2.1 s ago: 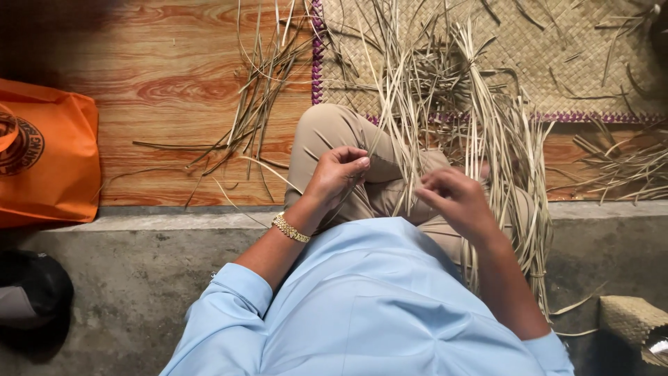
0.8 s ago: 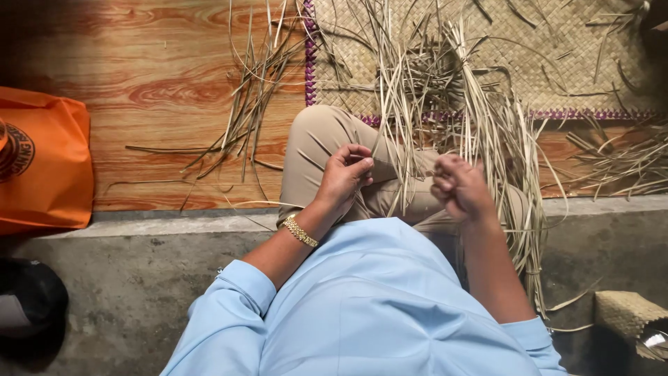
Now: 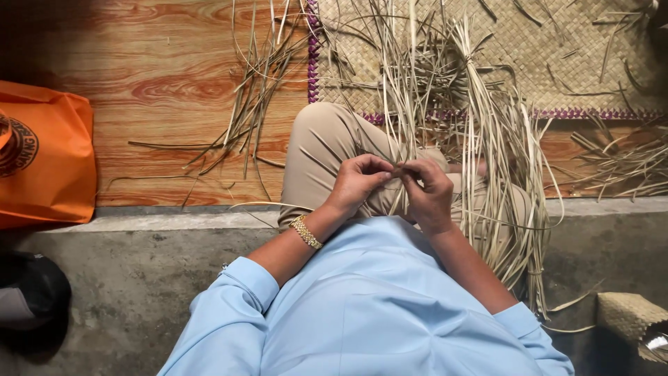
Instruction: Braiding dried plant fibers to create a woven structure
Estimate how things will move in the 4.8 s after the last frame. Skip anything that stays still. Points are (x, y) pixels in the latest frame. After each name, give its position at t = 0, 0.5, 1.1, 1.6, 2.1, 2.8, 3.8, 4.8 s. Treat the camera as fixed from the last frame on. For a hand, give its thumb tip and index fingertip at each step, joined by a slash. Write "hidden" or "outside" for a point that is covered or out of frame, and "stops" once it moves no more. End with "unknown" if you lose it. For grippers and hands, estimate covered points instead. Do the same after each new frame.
dried plant fiber strands for braiding: (398, 170) (401, 182) (386, 159) (399, 170) (399, 174) (388, 152) (300, 126) (401, 157)
left hand: (393, 174)/(392, 165) (399, 185)/(398, 178) (385, 162)/(385, 156) (396, 173)/(395, 164) (396, 183)/(399, 181) (384, 156)/(386, 150) (303, 126)/(302, 124) (396, 160)/(396, 155)
right hand: (398, 171)/(403, 166) (401, 182)/(403, 177) (408, 167)/(405, 161) (400, 176)/(404, 166) (393, 168)/(400, 164) (407, 163)/(407, 157) (577, 175)/(583, 163) (408, 167)/(411, 159)

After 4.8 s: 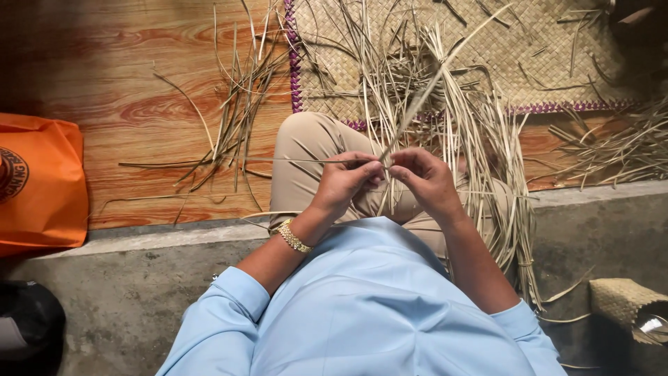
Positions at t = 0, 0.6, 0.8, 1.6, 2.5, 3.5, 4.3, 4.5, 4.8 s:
dried plant fiber strands for braiding: (382, 160) (321, 132) (289, 132) (378, 149) (382, 161) (316, 131) (385, 154) (367, 145) (354, 139)
left hand: (378, 163)/(379, 158) (319, 133)/(317, 130) (290, 128)/(287, 127) (372, 146)/(370, 141) (380, 163)/(382, 158) (317, 130)/(318, 130) (379, 151)/(379, 146) (364, 144)/(363, 139) (350, 139)/(349, 135)
right hand: (389, 168)/(391, 161) (412, 168)/(414, 161) (457, 158)/(460, 154) (395, 163)/(392, 155) (386, 169)/(388, 162) (536, 153)/(537, 148) (392, 164)/(396, 155) (395, 163)/(395, 155) (409, 159)/(407, 151)

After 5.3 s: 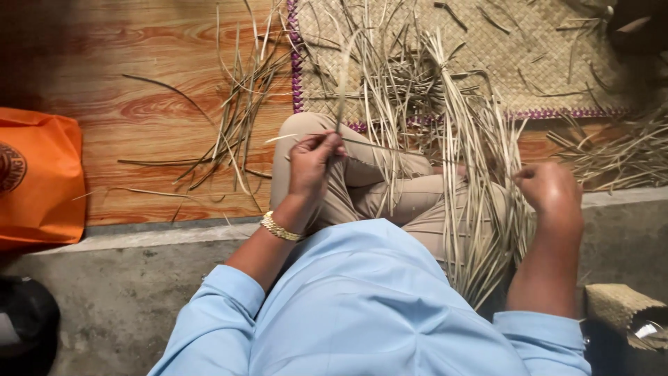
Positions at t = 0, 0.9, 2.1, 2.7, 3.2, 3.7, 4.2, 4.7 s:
dried plant fiber strands for braiding: (338, 136) (390, 164) (391, 166) (389, 165) (388, 164) (385, 163) stops
left hand: (338, 137)/(337, 133) (388, 168)/(389, 165) (385, 169)/(387, 164) (385, 168)/(386, 162) (385, 167)/(385, 161) (381, 167)/(383, 159) (384, 168)/(384, 161) (383, 162)/(383, 157)
right hand: (509, 179)/(510, 175) (391, 169)/(391, 162) (390, 175)/(393, 169) (391, 174)/(393, 167) (387, 169)/(393, 160) (390, 173)/(396, 166) (392, 152)/(399, 146) (373, 172)/(376, 170)

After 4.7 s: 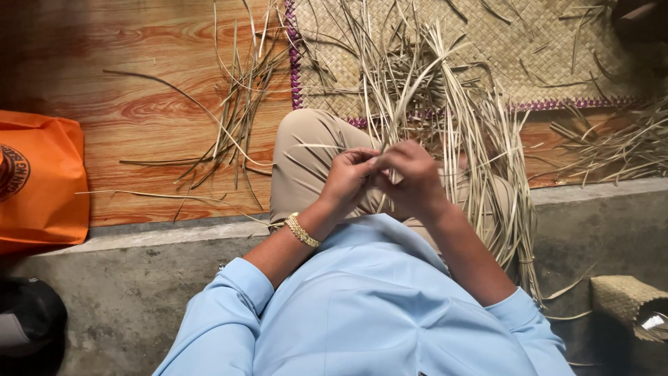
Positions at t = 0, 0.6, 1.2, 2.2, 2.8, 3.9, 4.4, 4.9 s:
dried plant fiber strands for braiding: (378, 158) (328, 122) (340, 129) (356, 138) (399, 171) (407, 180) stops
left hand: (381, 157)/(382, 152) (331, 122)/(331, 116) (340, 129)/(342, 123) (357, 141)/(359, 134) (396, 172)/(397, 166) (405, 185)/(406, 180) stops
right hand: (371, 167)/(373, 165) (428, 167)/(424, 161) (407, 179)/(405, 175) unknown

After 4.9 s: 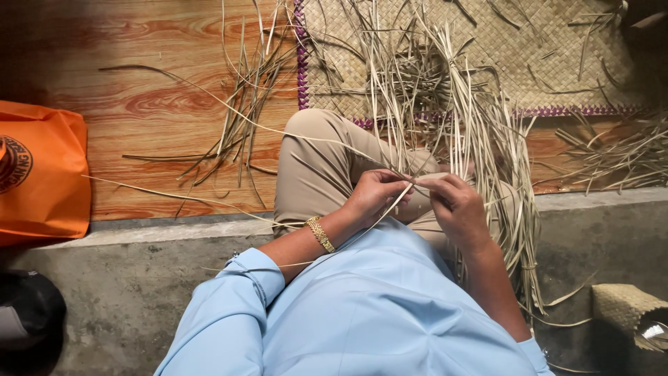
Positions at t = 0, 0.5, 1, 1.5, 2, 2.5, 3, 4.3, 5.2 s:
dried plant fiber strands for braiding: (412, 182) (413, 182) (414, 184) (415, 183) (416, 187) (417, 191) (418, 193) (420, 194) (423, 194)
left hand: (411, 184)/(411, 179) (410, 183)/(410, 179) (412, 184)/(411, 178) (412, 185)/(412, 180) (414, 189)/(412, 184) (415, 194)/(414, 189) (421, 197)/(418, 192) stops
right hand: (428, 191)/(417, 182) (433, 187)/(425, 182) (420, 186)/(417, 179) (433, 195)/(432, 188) (427, 196)/(425, 192) (424, 196)/(420, 192) (425, 197)/(420, 193) (424, 197)/(423, 194) (424, 198)/(432, 186)

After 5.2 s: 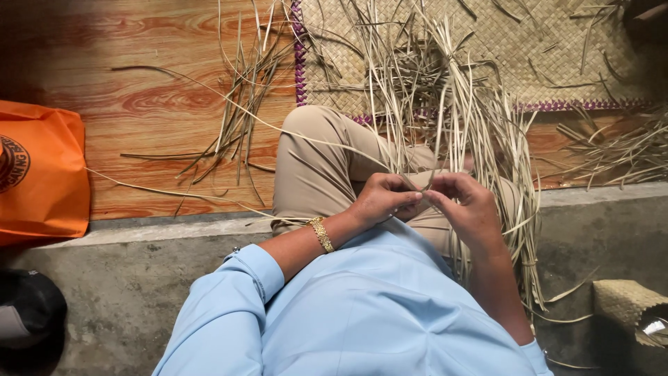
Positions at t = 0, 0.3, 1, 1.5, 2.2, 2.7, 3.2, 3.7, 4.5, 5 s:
dried plant fiber strands for braiding: (424, 191) (412, 185) (360, 115) (312, 104) (314, 100) (407, 165) (382, 151) (393, 154) (416, 175) (414, 172)
left hand: (421, 198)/(420, 191) (420, 201)/(419, 199) (366, 116)/(365, 109) (318, 99)/(316, 96) (317, 98)/(314, 101) (410, 162)/(410, 157) (382, 150)/(387, 146) (386, 155)/(395, 148) (416, 177)/(417, 169) (413, 170)/(417, 168)
right hand: (424, 194)/(433, 182) (410, 179)/(420, 175) (373, 217)/(364, 210) (427, 176)/(421, 166) (488, 188)/(490, 184) (436, 201)/(434, 195) (454, 199)/(452, 197) (424, 191)/(422, 176) (419, 196)/(416, 193) (437, 193)/(431, 192)

